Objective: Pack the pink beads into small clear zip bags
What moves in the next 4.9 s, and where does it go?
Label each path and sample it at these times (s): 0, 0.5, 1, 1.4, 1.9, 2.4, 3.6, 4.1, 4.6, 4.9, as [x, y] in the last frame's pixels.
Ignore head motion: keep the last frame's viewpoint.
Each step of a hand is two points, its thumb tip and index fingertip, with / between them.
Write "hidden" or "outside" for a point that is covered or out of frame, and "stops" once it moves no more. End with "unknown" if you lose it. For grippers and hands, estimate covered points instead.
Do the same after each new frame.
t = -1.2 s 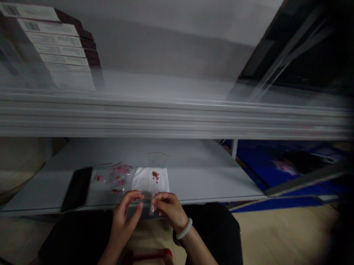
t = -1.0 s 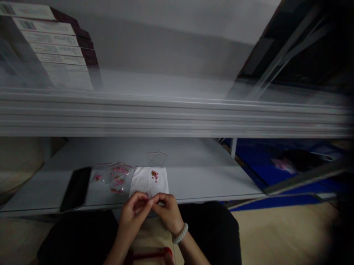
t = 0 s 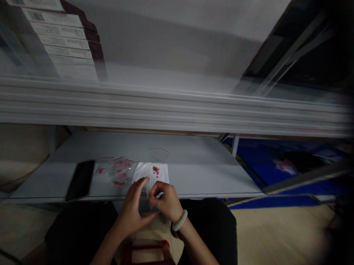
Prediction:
small clear zip bag: [147, 199] [145, 198] [147, 199] [146, 198] [145, 188] [147, 171] [148, 168] [147, 168] [145, 169] [143, 172]
left hand: [149, 206]/[146, 181] [148, 200]/[150, 185] [152, 204]/[154, 188] [150, 201]/[154, 188] [150, 191]/[148, 178] [151, 176]/[150, 168] [149, 176]/[151, 170] [148, 177]/[151, 170] [147, 176]/[148, 167] [148, 175]/[147, 164]
right hand: [154, 197]/[152, 197] [157, 196]/[148, 198] [157, 200]/[147, 203] [156, 199]/[150, 201] [162, 176]/[156, 179] [165, 160]/[158, 159] [162, 160]/[155, 161] [162, 161]/[155, 161] [165, 160]/[158, 160] [167, 160]/[160, 158]

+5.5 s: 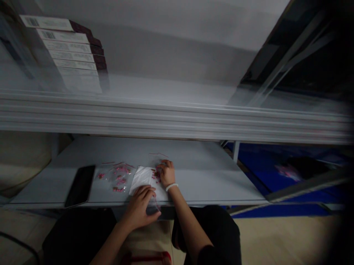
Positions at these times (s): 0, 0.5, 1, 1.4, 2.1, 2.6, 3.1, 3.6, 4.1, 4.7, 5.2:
small clear zip bag: [153, 205] [156, 207] [151, 202] [150, 204] [151, 204] [150, 210] [147, 210] [168, 157] stops
small clear zip bag: [102, 175] [102, 175] [102, 175] [102, 175] [102, 175] [102, 175] [102, 175] [103, 174] [100, 172] [137, 197] [144, 208]
left hand: [157, 212]/[158, 198] [161, 212]/[160, 197] [157, 207]/[153, 192] [156, 209]/[153, 193] [143, 196]/[144, 201] [145, 205]/[148, 209] [141, 201]/[142, 206] [103, 181]/[106, 171] [94, 174]/[96, 170] [125, 199]/[128, 194] [145, 214]/[142, 206]
right hand: [163, 171]/[156, 168] [163, 172]/[156, 169] [153, 211]/[156, 186] [160, 205]/[160, 207] [160, 203]/[157, 209] [150, 204]/[149, 210] [154, 201]/[149, 206] [174, 154]/[173, 153] [175, 157]/[174, 154] [148, 195]/[149, 194] [149, 209]/[152, 210]

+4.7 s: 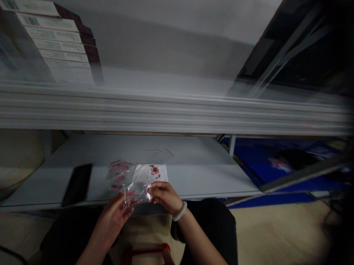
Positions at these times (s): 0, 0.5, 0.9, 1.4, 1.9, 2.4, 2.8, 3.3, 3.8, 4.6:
small clear zip bag: [137, 194] [145, 205] [152, 210] [152, 220] [152, 228] [151, 222] [149, 218] [148, 217] [146, 220] [144, 177]
left hand: [125, 197]/[127, 192] [145, 210]/[142, 202] [155, 205]/[152, 211] [150, 212]/[148, 219] [147, 227]/[148, 229] [150, 220]/[151, 228] [143, 224]/[142, 229] [152, 235]/[153, 200] [154, 229]/[151, 207] [149, 181]/[147, 171]
right hand: [148, 191]/[148, 190] [149, 205]/[152, 206] [148, 212]/[154, 214] [147, 223]/[156, 222] [151, 231]/[151, 233] [152, 222]/[153, 228] [156, 220]/[156, 224] [155, 222]/[153, 224] [158, 218]/[156, 220] [166, 165]/[161, 162]

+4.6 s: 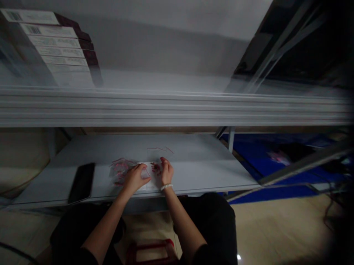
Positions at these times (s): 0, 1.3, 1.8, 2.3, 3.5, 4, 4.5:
small clear zip bag: [144, 173] [148, 168] [140, 170] [142, 175] [147, 197] [147, 204] [147, 203]
left hand: [149, 177]/[147, 168] [149, 176]/[150, 167] [143, 174]/[143, 164] [149, 177]/[142, 166] [140, 195]/[141, 200] [144, 204]/[146, 204] [142, 202]/[144, 207]
right hand: [166, 161]/[161, 158] [163, 160]/[159, 158] [166, 161]/[161, 159] [173, 161]/[167, 160] [156, 201]/[154, 192] [152, 204]/[150, 206] [155, 199]/[150, 201]

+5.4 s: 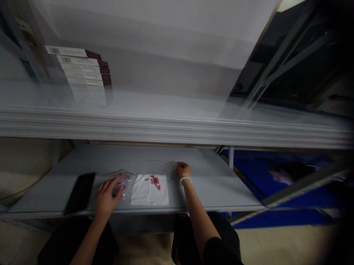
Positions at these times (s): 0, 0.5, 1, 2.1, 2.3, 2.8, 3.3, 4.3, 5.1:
small clear zip bag: [121, 182] [123, 183] [144, 208] [148, 212] [147, 215] [146, 227] [147, 227] [144, 221] [145, 190]
left hand: [123, 187]/[120, 178] [121, 192]/[123, 186] [130, 216]/[138, 217] [146, 216]/[146, 222] [145, 220]/[145, 227] [143, 233]/[145, 236] [142, 231]/[142, 239] [151, 231]/[150, 209] [150, 196]/[149, 183]
right hand: [178, 163]/[177, 163] [159, 180]/[153, 182] [154, 203]/[154, 208] [140, 230]/[151, 228] [142, 230]/[152, 230] [149, 240]/[152, 245] [153, 229]/[157, 239] [155, 226]/[158, 232] [167, 179]/[162, 175]

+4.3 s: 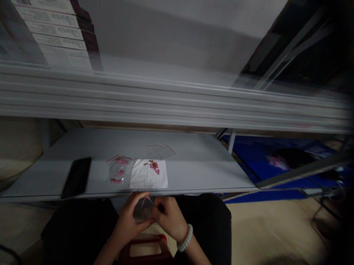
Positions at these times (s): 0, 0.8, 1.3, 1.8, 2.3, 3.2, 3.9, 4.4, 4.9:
small clear zip bag: [144, 208] [143, 175] [147, 169] [148, 166] [146, 168] [142, 172] [145, 193] [142, 198] [145, 204]
left hand: [150, 214]/[149, 195] [149, 181]/[148, 168] [149, 178]/[148, 168] [149, 176]/[149, 169] unknown
right hand: [155, 210]/[158, 216] [167, 164]/[161, 160] [163, 160]/[157, 158] stops

